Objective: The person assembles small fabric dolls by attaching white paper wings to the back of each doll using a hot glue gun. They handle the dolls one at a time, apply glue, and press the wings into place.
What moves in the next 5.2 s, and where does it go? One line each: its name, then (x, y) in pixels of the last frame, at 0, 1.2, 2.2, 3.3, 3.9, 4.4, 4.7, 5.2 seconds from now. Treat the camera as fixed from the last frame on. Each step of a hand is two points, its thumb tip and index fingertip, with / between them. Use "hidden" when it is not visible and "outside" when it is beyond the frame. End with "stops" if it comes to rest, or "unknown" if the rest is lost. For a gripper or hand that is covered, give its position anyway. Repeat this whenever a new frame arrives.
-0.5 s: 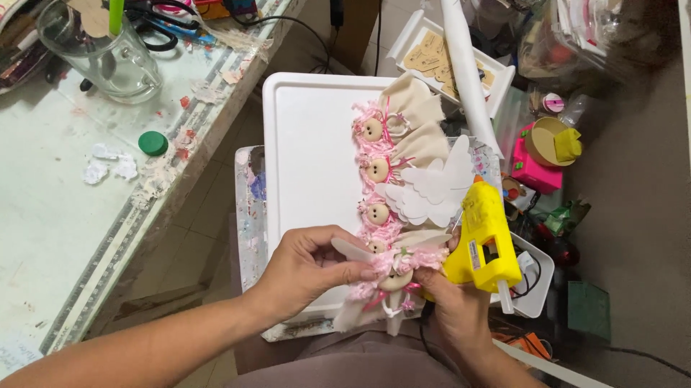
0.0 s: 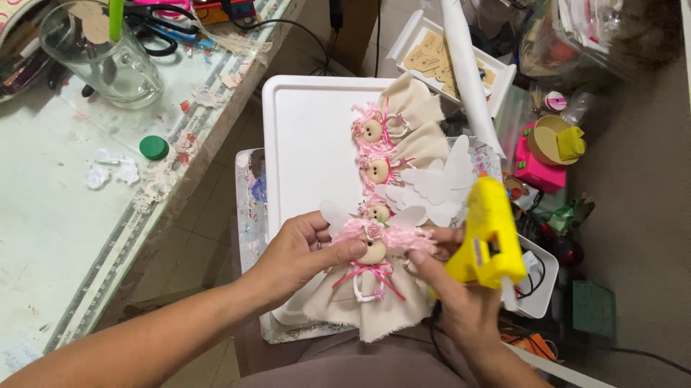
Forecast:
pink-haired fabric doll with white wings: (369, 275) (363, 271) (361, 273) (365, 267) (361, 267) (360, 261) stops
yellow hot glue gun: (487, 239) (445, 289) (448, 289) (468, 247) stops
left hand: (362, 250)/(369, 232) (356, 242)/(361, 231) (357, 244)/(364, 228) (358, 242)/(360, 225) (356, 241)/(357, 227) (352, 235)/(353, 219) (354, 240)/(355, 224) (353, 243)/(358, 223)
right hand: (419, 257)/(437, 233) (428, 312)/(431, 284) (433, 313)/(439, 275) (476, 254)/(483, 229) (387, 257)/(387, 245) (437, 253)/(423, 241) (510, 238)/(490, 262) (393, 247)/(389, 228)

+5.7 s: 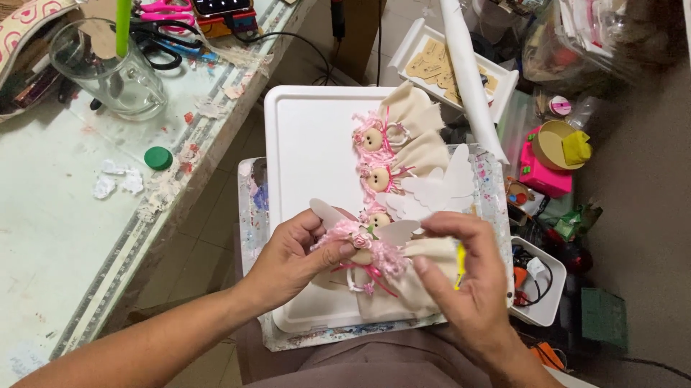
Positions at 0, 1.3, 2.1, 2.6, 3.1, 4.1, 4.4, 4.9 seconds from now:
pink-haired fabric doll with white wings: (360, 262) (361, 247) (19, 243) outside outside stops
pink-haired fabric doll without wings: (421, 272) (421, 272) (421, 272) (421, 272) (421, 272) (421, 272) (399, 263) (392, 274)
left hand: (350, 249)/(356, 233) (337, 299)/(340, 296) (311, 181)/(318, 150) unknown
right hand: (424, 258)/(432, 229) (398, 297)/(384, 284) unknown

